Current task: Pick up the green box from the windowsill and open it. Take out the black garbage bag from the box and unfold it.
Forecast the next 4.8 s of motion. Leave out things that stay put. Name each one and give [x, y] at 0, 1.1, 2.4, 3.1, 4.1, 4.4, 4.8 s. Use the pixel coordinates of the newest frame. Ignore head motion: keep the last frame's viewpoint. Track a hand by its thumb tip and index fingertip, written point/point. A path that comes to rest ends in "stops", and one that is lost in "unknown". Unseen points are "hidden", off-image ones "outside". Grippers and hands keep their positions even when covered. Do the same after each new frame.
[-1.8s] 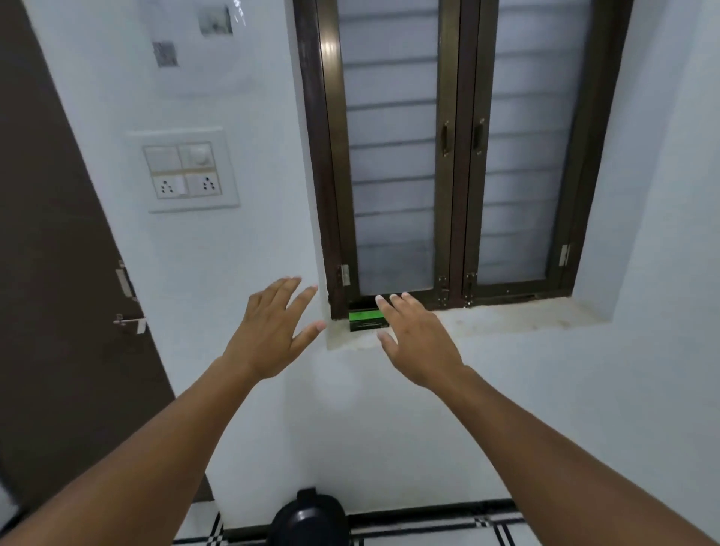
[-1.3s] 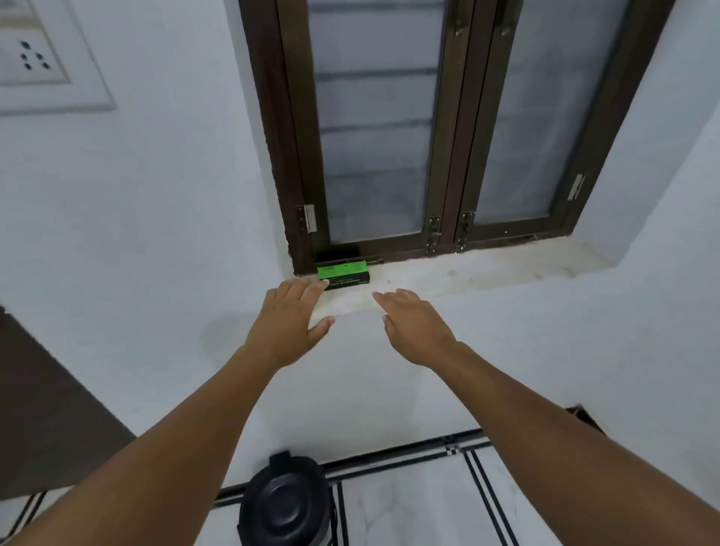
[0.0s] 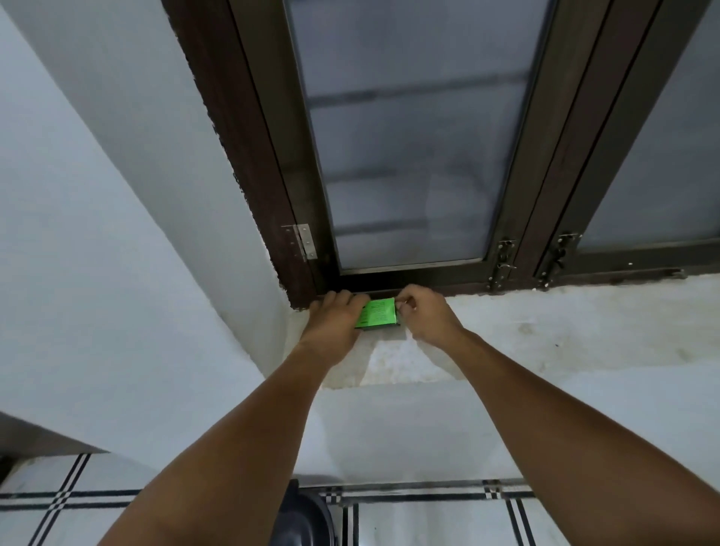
green and black box: [375, 313] [413, 288] [393, 275] [378, 338] stops
roll of black garbage bags: hidden hidden hidden [408, 286] [382, 287] [366, 294] [359, 295]
left hand: [356, 327]/[365, 293] [382, 267]/[403, 241] [381, 243]/[370, 227] [364, 299]/[364, 277] [397, 275]/[396, 285] [382, 285]/[384, 284] [383, 294]/[381, 286]
right hand: [402, 303]/[398, 307] [432, 278]/[412, 291] [429, 280]/[406, 300] [443, 283]/[446, 280] [417, 280]/[414, 267] [421, 281]/[405, 280] [405, 285]/[418, 284]

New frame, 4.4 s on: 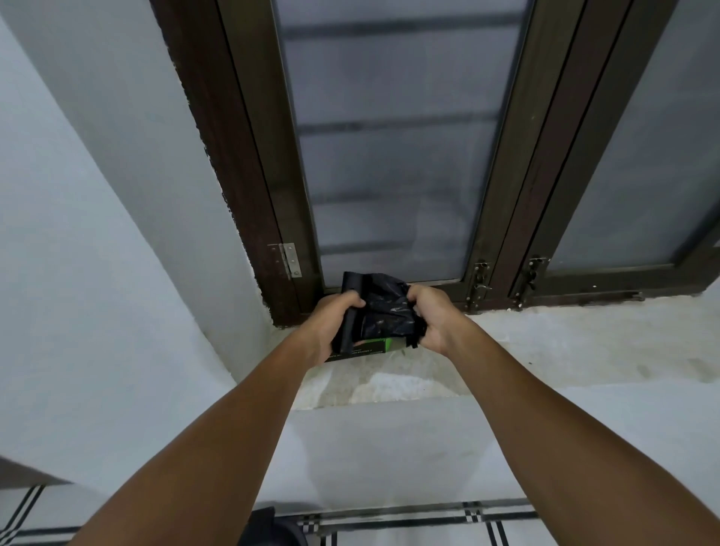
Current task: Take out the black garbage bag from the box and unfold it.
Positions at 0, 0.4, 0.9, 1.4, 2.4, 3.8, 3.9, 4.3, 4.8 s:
roll of black garbage bags: [349, 312] [341, 313] [347, 314] [340, 308] [337, 310] [330, 307] [332, 309] [327, 304] [337, 303]
black garbage bag: [388, 306] [390, 314] [390, 335] [394, 314] [389, 314] [380, 318] [385, 311] [383, 308] [383, 317]
left hand: [364, 303]/[366, 302] [365, 312]/[363, 304] [359, 306]/[363, 308] [365, 299]/[360, 302] [354, 304]/[354, 304] [347, 302]/[349, 302] [346, 300]/[349, 303] [342, 292]/[344, 295] [342, 286]/[345, 303]
right hand: [402, 299]/[387, 299] [386, 303]/[399, 302] [366, 304]/[382, 322] [406, 304]/[399, 290] [410, 306]/[402, 289] [390, 301]/[397, 309] [397, 297]/[404, 305] [396, 301]/[401, 295] [394, 297]/[399, 310]

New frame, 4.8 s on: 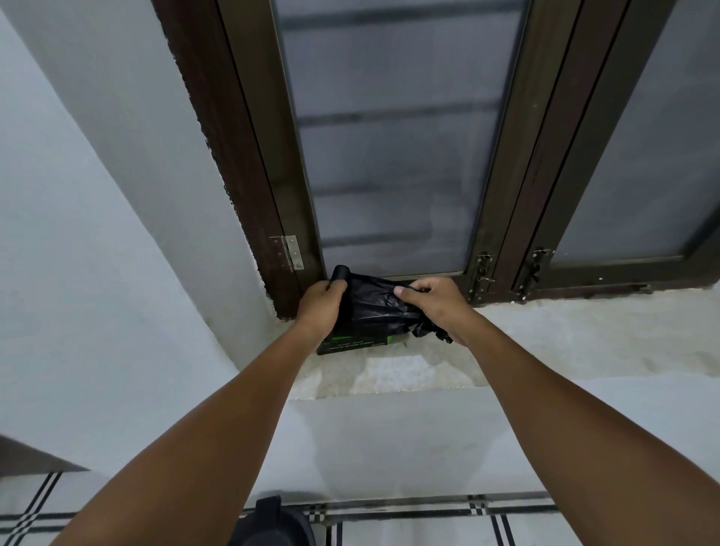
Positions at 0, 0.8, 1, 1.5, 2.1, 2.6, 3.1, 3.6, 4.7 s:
roll of black garbage bags: [339, 295] [350, 301] [356, 317] [359, 307] [352, 302] [353, 301] [353, 304] [358, 299] [353, 282]
black garbage bag: [385, 308] [390, 318] [398, 321] [394, 308] [395, 306] [396, 309] [397, 311] [390, 301] [396, 293]
left hand: [344, 278]/[347, 295] [363, 272]/[371, 296] [376, 286]/[374, 291] [371, 272]/[376, 283] [370, 269]/[376, 282] [371, 271]/[376, 283] [368, 272]/[375, 283] [370, 267]/[377, 277] [347, 249]/[356, 262]
right hand: [396, 289]/[401, 302] [389, 291]/[393, 303] [392, 289]/[396, 300] [393, 276]/[394, 283] [393, 263]/[376, 289] [378, 275]/[375, 287] [381, 276]/[381, 290] [384, 270]/[384, 279] [385, 254]/[384, 273]

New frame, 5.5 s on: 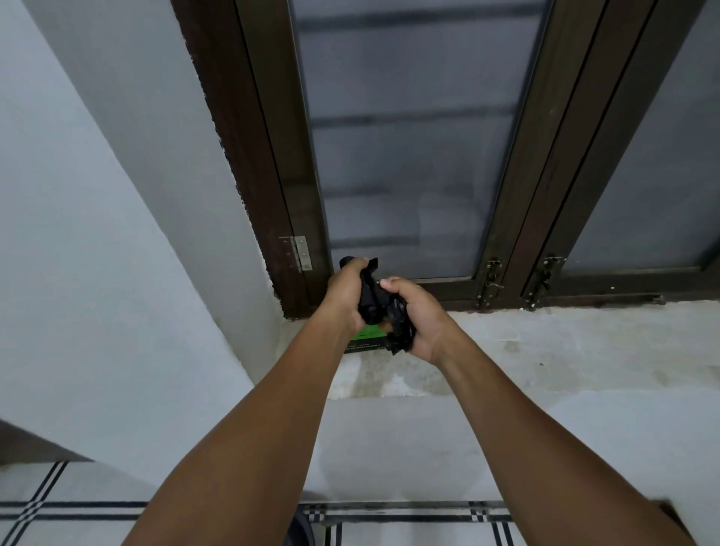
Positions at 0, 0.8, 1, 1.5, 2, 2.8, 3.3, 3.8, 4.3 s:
green and black box: [367, 338] [367, 338] [367, 338] [367, 338] [369, 330] [364, 303] stops
roll of black garbage bags: [364, 292] [360, 308] [361, 313] [382, 311] [413, 314] [390, 293] hidden hidden hidden
black garbage bag: [398, 322] [426, 326] [438, 337] [484, 333] stops
left hand: [370, 262]/[379, 273] [360, 278]/[361, 286] [369, 282]/[370, 291] [369, 277]/[380, 289] [362, 345]/[350, 313] [361, 327]/[351, 301] [361, 324]/[351, 298] [358, 320]/[352, 293] [358, 320]/[350, 292]
right hand: [380, 286]/[382, 294] [413, 311]/[414, 312] [425, 332]/[428, 320] [387, 286]/[384, 302] [432, 303]/[431, 302] [397, 286]/[393, 292] [402, 288]/[407, 270] [386, 286]/[392, 276] [391, 284]/[392, 287]

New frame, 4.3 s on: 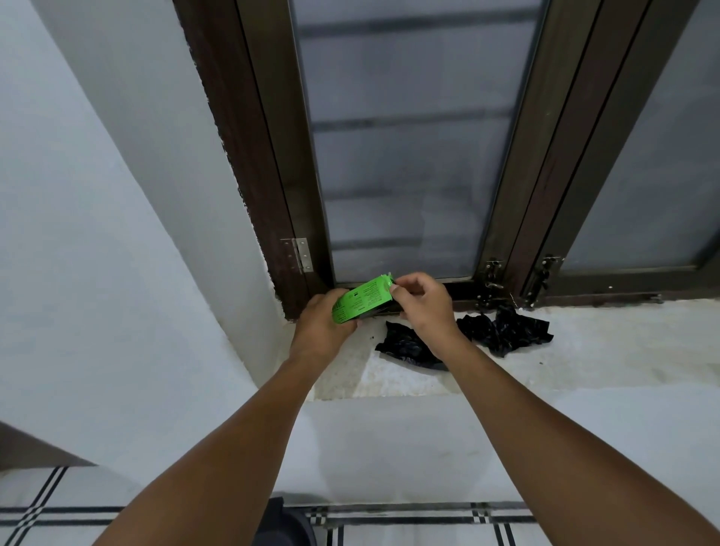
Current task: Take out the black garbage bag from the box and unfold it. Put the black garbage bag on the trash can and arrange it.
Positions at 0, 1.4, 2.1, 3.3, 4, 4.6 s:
green and black box: [363, 298] [342, 332] stops
black garbage bag: [469, 335] [438, 357] outside hidden hidden hidden
left hand: [359, 321]/[351, 293] [389, 315]/[390, 330] [316, 418]/[348, 400] outside outside outside
right hand: [391, 284]/[392, 288] [424, 345]/[423, 348] [371, 443]/[388, 374] outside outside outside

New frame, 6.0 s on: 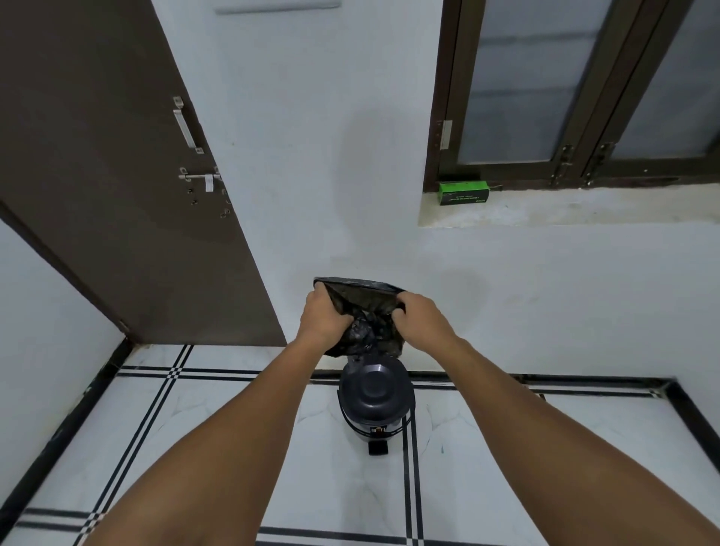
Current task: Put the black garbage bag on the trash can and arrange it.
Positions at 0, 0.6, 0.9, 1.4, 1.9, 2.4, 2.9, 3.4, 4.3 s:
black garbage bag: [363, 319] [366, 321] [367, 312] [348, 319] [364, 329] [368, 332] [362, 355] [360, 374] [376, 399]
left hand: [350, 315]/[331, 296] [342, 313]/[325, 286] [322, 309]/[320, 281] [303, 321]/[301, 291] [322, 323]/[308, 282] [336, 337]/[324, 298] [344, 363]/[328, 327] [349, 377]/[338, 351] [356, 392]/[350, 375]
right hand: [399, 309]/[393, 312] [388, 296]/[409, 296] [421, 323]/[411, 292] [369, 292]/[373, 304] [414, 321]/[407, 304] [408, 329]/[406, 306] [383, 355]/[385, 335] [379, 365]/[381, 352] [403, 391]/[407, 380]

